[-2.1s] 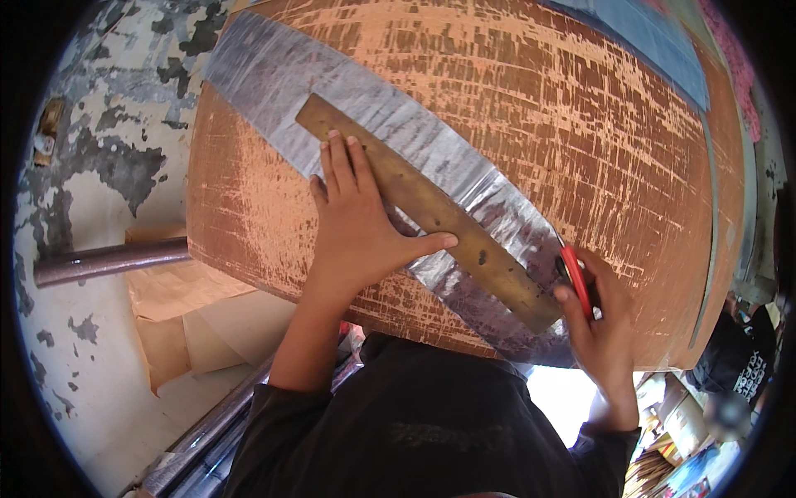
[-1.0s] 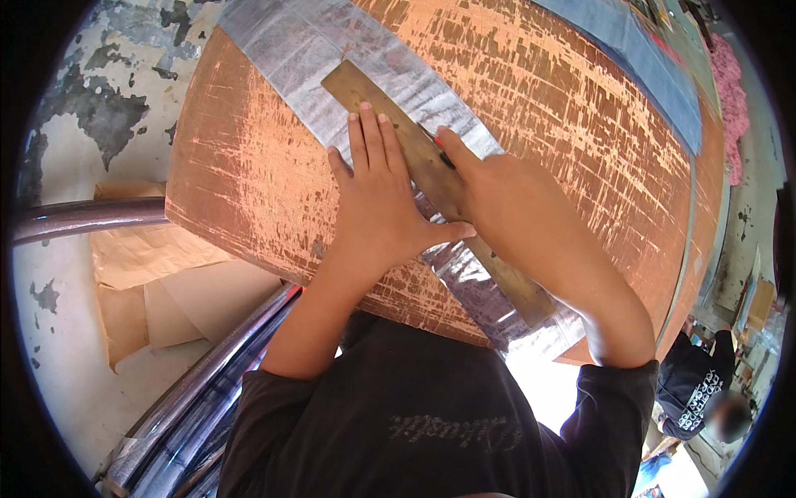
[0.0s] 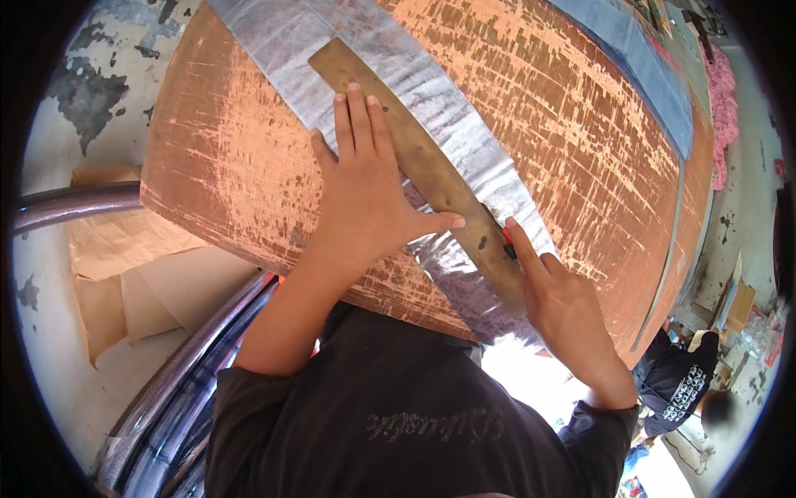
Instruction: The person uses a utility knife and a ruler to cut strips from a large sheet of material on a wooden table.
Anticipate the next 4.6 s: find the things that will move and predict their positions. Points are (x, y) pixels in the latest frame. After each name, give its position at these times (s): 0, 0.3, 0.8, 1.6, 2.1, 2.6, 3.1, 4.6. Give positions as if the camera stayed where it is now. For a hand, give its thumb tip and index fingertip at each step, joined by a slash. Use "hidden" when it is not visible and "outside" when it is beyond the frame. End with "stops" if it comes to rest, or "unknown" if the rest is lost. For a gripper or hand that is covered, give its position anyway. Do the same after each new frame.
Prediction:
red utility knife: (509, 238) (519, 216) (381, 74) (453, 160) (513, 246) (520, 264) (515, 279) (378, 74)
right hand: (522, 290)/(510, 224) (542, 253)/(517, 192) (402, 97)/(380, 54) (483, 216)/(451, 147) (532, 293)/(518, 234) (501, 295)/(530, 242) (496, 298)/(515, 260) (403, 120)/(386, 56)

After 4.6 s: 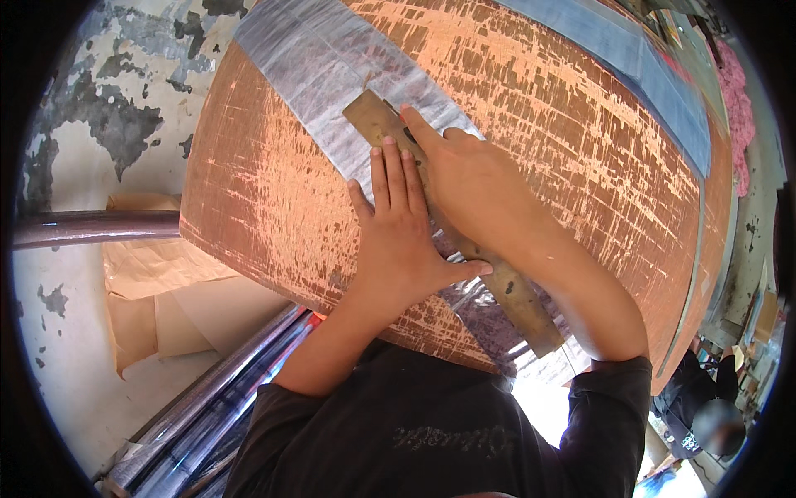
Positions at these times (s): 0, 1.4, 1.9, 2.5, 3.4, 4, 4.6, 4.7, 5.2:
red utility knife: (408, 126) (519, 261) (510, 207) (413, 131) (534, 286) (525, 236) (415, 131) (411, 129) (446, 171)
right hand: (434, 170)/(415, 108) (546, 306)/(522, 247) (531, 243)/(509, 190) (441, 169)/(416, 115) (556, 325)/(536, 269) (539, 273)/(529, 220) (437, 171)/(426, 112) (431, 174)/(424, 113) (472, 221)/(447, 155)

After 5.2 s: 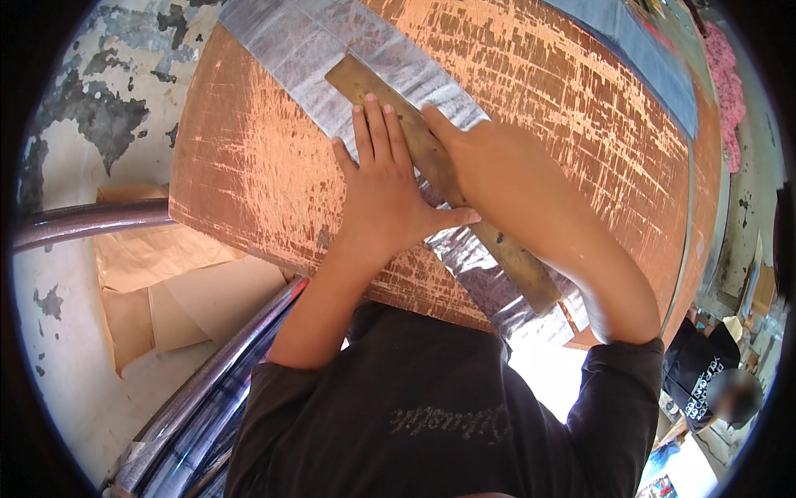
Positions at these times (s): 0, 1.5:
red utility knife: (429, 122) (600, 206)
silver foil strip: (442, 97) (492, 107)
left hand: (467, 218)/(382, 112) (455, 247)/(455, 152)
right hand: (458, 170)/(429, 106) (583, 225)/(605, 212)

